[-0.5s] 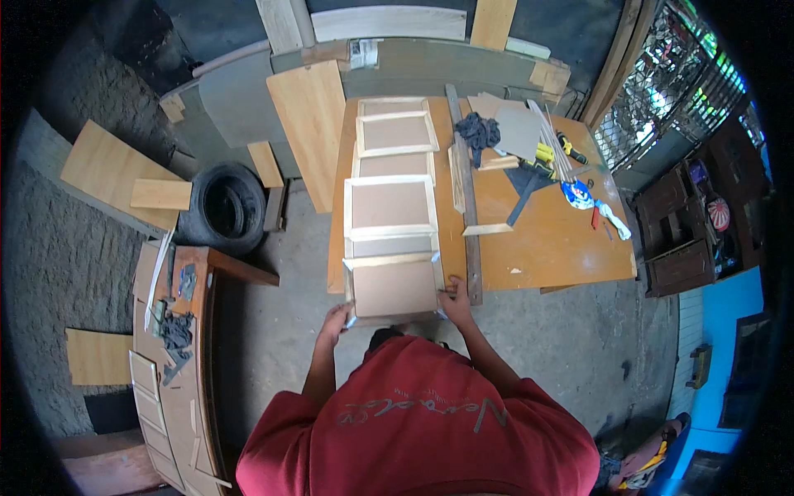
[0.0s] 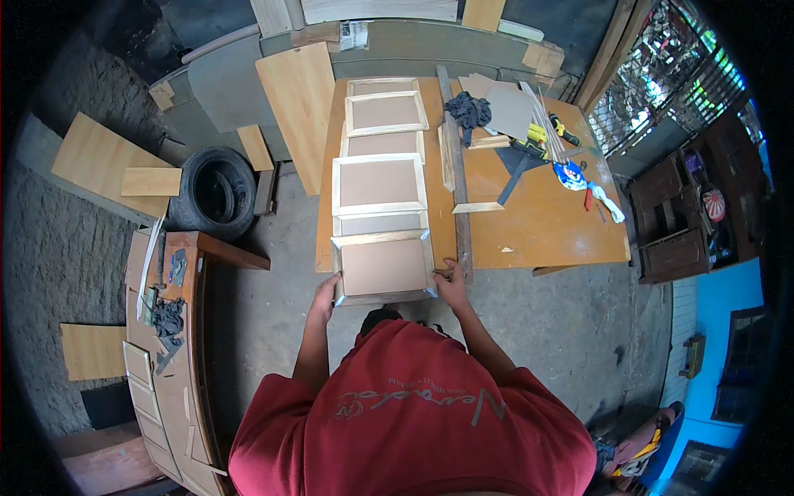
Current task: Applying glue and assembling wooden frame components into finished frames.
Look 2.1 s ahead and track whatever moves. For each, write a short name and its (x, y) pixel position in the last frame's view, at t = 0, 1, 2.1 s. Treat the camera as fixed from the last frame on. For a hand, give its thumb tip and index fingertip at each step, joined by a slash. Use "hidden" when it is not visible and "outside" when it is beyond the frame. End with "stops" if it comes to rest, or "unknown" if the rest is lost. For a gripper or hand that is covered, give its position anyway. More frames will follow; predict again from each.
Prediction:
left hand: (338, 273)/(343, 276) (333, 264)/(337, 267) (321, 224)/(324, 234)
right hand: (433, 275)/(445, 261) (428, 265)/(434, 258) (431, 220)/(441, 210)

